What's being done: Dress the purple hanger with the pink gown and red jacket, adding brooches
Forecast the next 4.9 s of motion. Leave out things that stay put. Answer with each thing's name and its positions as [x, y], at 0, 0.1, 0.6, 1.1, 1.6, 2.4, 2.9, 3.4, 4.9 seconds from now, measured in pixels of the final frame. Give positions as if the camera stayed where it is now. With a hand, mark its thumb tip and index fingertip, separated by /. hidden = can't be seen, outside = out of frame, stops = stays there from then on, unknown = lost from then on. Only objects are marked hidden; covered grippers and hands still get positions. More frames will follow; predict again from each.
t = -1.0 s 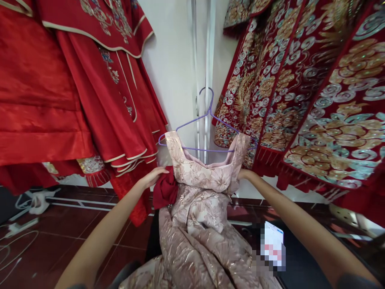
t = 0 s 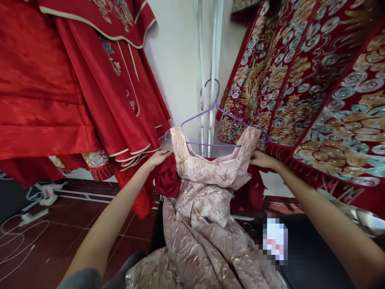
red velvet jacket: [169, 177] [169, 175] [210, 149] [215, 140] [213, 141] [218, 154] stops
left hand: [174, 154]/[173, 155] [174, 151]/[173, 152] [168, 129]/[166, 127] [160, 126]/[163, 120] [194, 137]/[193, 132] [203, 148]/[203, 146] [209, 151]/[208, 149] [209, 150]/[209, 150] [199, 153]/[212, 156]
right hand: [245, 160]/[245, 157] [248, 157]/[249, 155] [264, 139]/[259, 135] [295, 123]/[288, 111] [225, 145]/[226, 149] [211, 146]/[208, 142] [213, 147]/[206, 144] [210, 149]/[210, 145] [202, 180]/[202, 171]

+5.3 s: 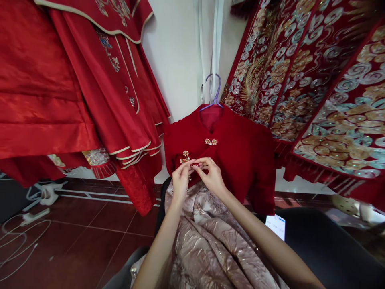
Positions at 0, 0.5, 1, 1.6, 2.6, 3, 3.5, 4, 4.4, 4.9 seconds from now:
left hand: [191, 164]/[195, 162] [192, 166]/[189, 158] [191, 161]/[191, 157] [192, 173]/[191, 164] [193, 187]/[186, 178] [194, 183]/[191, 179] [193, 182]/[192, 178] [194, 183]/[192, 179] [193, 186]/[191, 180] [194, 185]/[193, 183]
right hand: [197, 166]/[196, 164] [196, 160]/[194, 157] [195, 158]/[193, 155] [213, 170]/[209, 169] [200, 186]/[199, 185] [200, 180]/[197, 177] [198, 179]/[193, 176] [198, 179]/[195, 176] [204, 185]/[202, 181] [202, 186]/[199, 180]

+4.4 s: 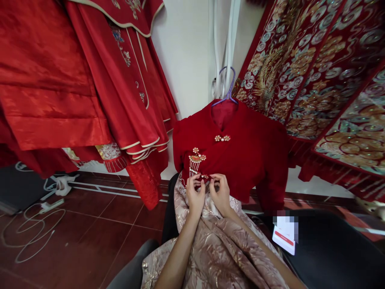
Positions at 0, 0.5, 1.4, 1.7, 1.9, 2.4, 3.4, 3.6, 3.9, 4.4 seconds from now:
left hand: [202, 182]/[200, 176] [203, 181]/[202, 179] [204, 181]/[201, 180] [203, 181]/[201, 180] [204, 181]/[202, 180] [205, 181]/[205, 181] [202, 155]/[203, 152] [217, 146]/[218, 141] [225, 141]/[227, 138] [225, 139]/[225, 140]
right hand: [213, 181]/[212, 177] [211, 182]/[208, 176] [211, 183]/[207, 177] [211, 183]/[207, 177] [211, 183]/[207, 177] [210, 186]/[208, 178] [214, 187]/[214, 185] [214, 188]/[215, 187] [217, 186]/[221, 191] [241, 166]/[239, 169]

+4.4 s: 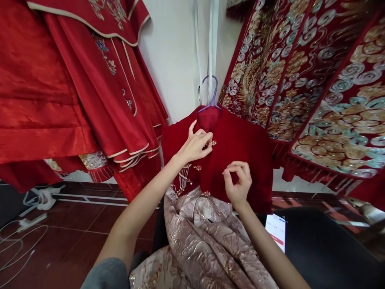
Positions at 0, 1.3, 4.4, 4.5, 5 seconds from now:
pink brocade gown: [203, 225] [203, 225] [207, 215] stops
red velvet jacket: [217, 153] hidden [169, 184] stops
purple hanger: [211, 104] [211, 104] [211, 104] [211, 104] [216, 114]

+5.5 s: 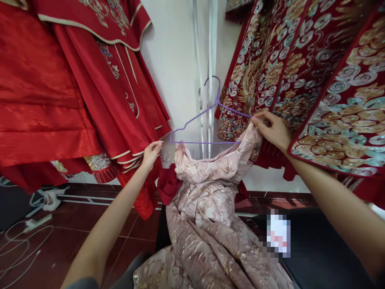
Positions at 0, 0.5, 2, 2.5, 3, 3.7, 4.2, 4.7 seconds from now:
red velvet jacket: [168, 185] [168, 185] [168, 185] [168, 185] [170, 183] [168, 174] [211, 154] [213, 155]
left hand: [163, 143]/[163, 143] [188, 151]/[189, 152] [177, 126]/[177, 126] [177, 131]/[177, 130] [175, 163]/[175, 161] [170, 149]/[169, 153] [175, 144]/[178, 145] [177, 152]/[175, 154]

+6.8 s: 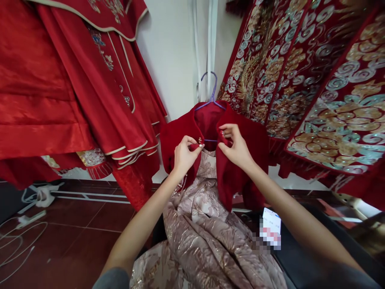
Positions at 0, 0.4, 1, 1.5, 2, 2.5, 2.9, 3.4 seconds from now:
left hand: [202, 145]/[198, 144] [204, 144]/[203, 143] [208, 146]/[205, 145] [209, 144]/[205, 146] [209, 144]/[210, 147] [203, 152]/[212, 149] [181, 162]/[188, 167] [185, 157]/[182, 157]
right hand: [221, 145]/[222, 131] [215, 146]/[211, 142] [213, 142]/[209, 140] [210, 144]/[210, 139] [210, 144]/[211, 136] [215, 168]/[221, 158] [195, 170]/[198, 162] [189, 165]/[192, 158]

